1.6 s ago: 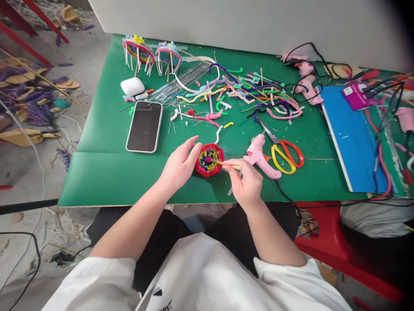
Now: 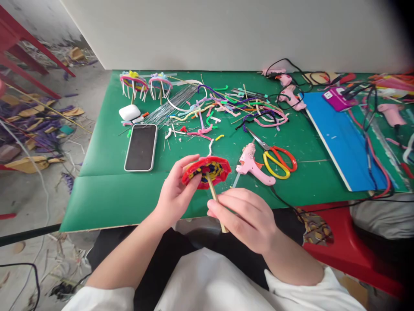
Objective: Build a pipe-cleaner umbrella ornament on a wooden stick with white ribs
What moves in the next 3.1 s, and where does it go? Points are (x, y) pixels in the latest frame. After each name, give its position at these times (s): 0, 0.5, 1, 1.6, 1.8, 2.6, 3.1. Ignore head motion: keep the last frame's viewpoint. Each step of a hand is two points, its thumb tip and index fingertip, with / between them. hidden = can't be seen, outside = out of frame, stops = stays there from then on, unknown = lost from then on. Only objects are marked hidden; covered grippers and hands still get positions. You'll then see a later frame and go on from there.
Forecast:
wooden stick: (216, 202) (217, 218) (221, 219) (235, 195) stops
left hand: (199, 176)/(199, 161) (198, 181)/(204, 170) (197, 183)/(204, 166) (200, 177)/(207, 167) (190, 173)/(205, 166) (189, 178)/(203, 167) (188, 178)/(202, 169)
right hand: (214, 209)/(209, 208) (213, 216)/(206, 209) (214, 193)/(203, 186) (214, 176)/(206, 175) (211, 172)/(205, 175) (208, 174)/(204, 178) (207, 174)/(202, 178)

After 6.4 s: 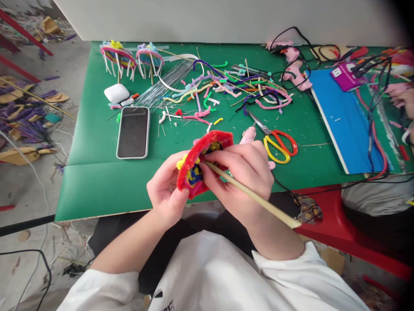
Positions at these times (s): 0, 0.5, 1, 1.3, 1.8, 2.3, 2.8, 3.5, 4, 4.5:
red-rimmed pipe-cleaner umbrella canopy: hidden hidden hidden (202, 154) (205, 157) (204, 155) (206, 161) (205, 166) (204, 158) (207, 152)
wooden stick: (252, 194) (255, 193) (252, 187) (236, 166) (228, 146) (222, 155) (238, 179) (242, 180) (238, 176) (241, 176)
right hand: (202, 160)/(203, 163) (201, 159)/(202, 164) (201, 157)/(204, 160) (201, 155)/(205, 152) (213, 151)/(215, 151) (208, 158)/(208, 156) (209, 160)/(202, 163) (206, 164)/(201, 166) (207, 161)/(204, 157) (208, 153)/(209, 154)

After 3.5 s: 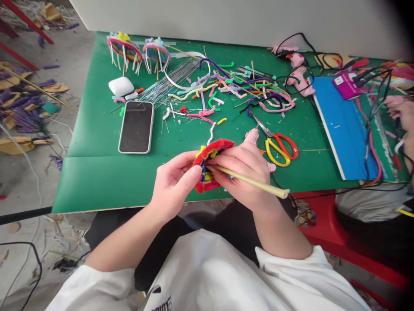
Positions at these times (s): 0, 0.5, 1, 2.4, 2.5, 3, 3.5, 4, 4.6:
red-rimmed pipe-cleaner umbrella canopy: (211, 163) (210, 156) (215, 150) (210, 144) (209, 144) (202, 143) (181, 137) (182, 139) (200, 147)
wooden stick: (247, 180) (243, 175) (246, 175) (234, 158) (233, 157) (229, 142) (190, 122) (193, 127) (221, 147)
left hand: (196, 165)/(207, 155) (194, 163)/(202, 147) (205, 175)/(202, 144) (202, 162)/(200, 141) (202, 161)/(200, 140) (195, 149)/(199, 142) (171, 137)/(177, 140) (173, 139)/(178, 142) (196, 151)/(199, 144)
right hand: (211, 162)/(206, 164) (212, 159)/(211, 155) (214, 151)/(215, 152) (210, 145)/(209, 150) (210, 145)/(208, 148) (209, 146)/(207, 141) (233, 148)/(227, 130) (221, 166)/(217, 175) (210, 150)/(207, 146)

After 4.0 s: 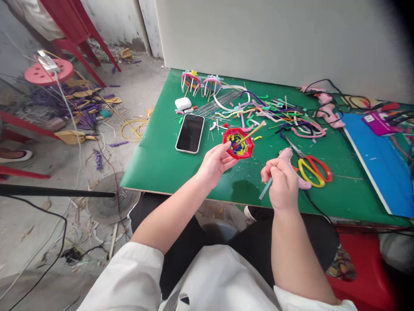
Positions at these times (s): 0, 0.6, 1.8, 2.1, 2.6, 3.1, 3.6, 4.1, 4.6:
red-rimmed pipe-cleaner umbrella canopy: (238, 143) (251, 150) (281, 151) (280, 152) (281, 150) (285, 151) (288, 159) (301, 158) (283, 159)
wooden stick: (250, 134) (271, 153) (304, 153) (302, 153) (303, 153) (311, 159) (310, 188) (318, 190) (299, 184)
left hand: (231, 141)/(233, 145) (252, 151)/(247, 149) unknown
right hand: (270, 167)/(266, 175) (261, 153)/(257, 151) (294, 152)/(286, 152) (291, 153)/(285, 151) (292, 152)/(284, 152) (298, 156)/(292, 155) (285, 165)/(288, 159) (286, 164)/(289, 160) (277, 165)/(282, 159)

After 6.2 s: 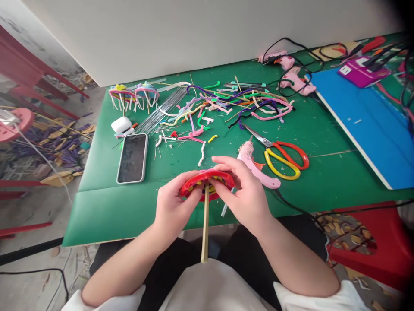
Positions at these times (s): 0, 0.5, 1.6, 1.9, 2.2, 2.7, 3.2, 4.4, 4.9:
red-rimmed pipe-cleaner umbrella canopy: (208, 183) (207, 184) (204, 176) (205, 176) (201, 174) (199, 169) (195, 164) (209, 160) (195, 166)
wooden stick: (206, 223) (209, 218) (208, 203) (207, 194) (194, 175) (214, 184) (202, 189) (207, 184) (196, 178)
left hand: (199, 184)/(204, 176) (199, 185)/(203, 179) (204, 177)/(206, 175) (204, 176)/(204, 175) (204, 172)/(203, 169) (193, 173)/(195, 160) (185, 180)/(182, 150) (201, 174)/(205, 169) (200, 180)/(193, 170)
right hand: (215, 178)/(209, 161) (215, 177)/(205, 165) (214, 177)/(205, 182) (212, 175)/(207, 179) (223, 174)/(215, 172) (211, 184)/(204, 184) (196, 184)/(197, 182) (199, 178)/(204, 171) (199, 181)/(198, 173)

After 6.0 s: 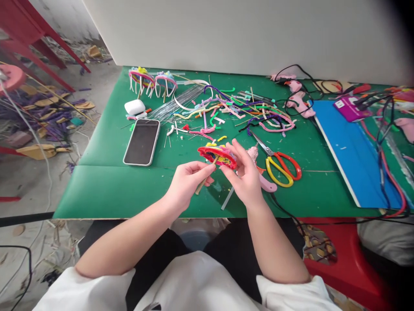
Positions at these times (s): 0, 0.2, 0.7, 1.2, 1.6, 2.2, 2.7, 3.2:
red-rimmed pipe-cleaner umbrella canopy: (218, 156) (219, 158) (218, 159) (219, 160) (214, 158) (192, 144) stops
wooden stick: (206, 175) (208, 178) (207, 179) (210, 181) (207, 180) (192, 164) stops
left hand: (217, 165)/(214, 172) (219, 167)/(218, 172) (217, 168)/(216, 172) (221, 171)/(218, 173) (216, 169)/(216, 171) (196, 154)/(195, 155) stops
right hand: (221, 167)/(232, 139) (222, 166)/(224, 146) (224, 166)/(220, 151) (226, 166)/(224, 147) (221, 167)/(219, 144) (242, 161)/(243, 140) (208, 149)/(203, 134) (206, 148)/(201, 142)

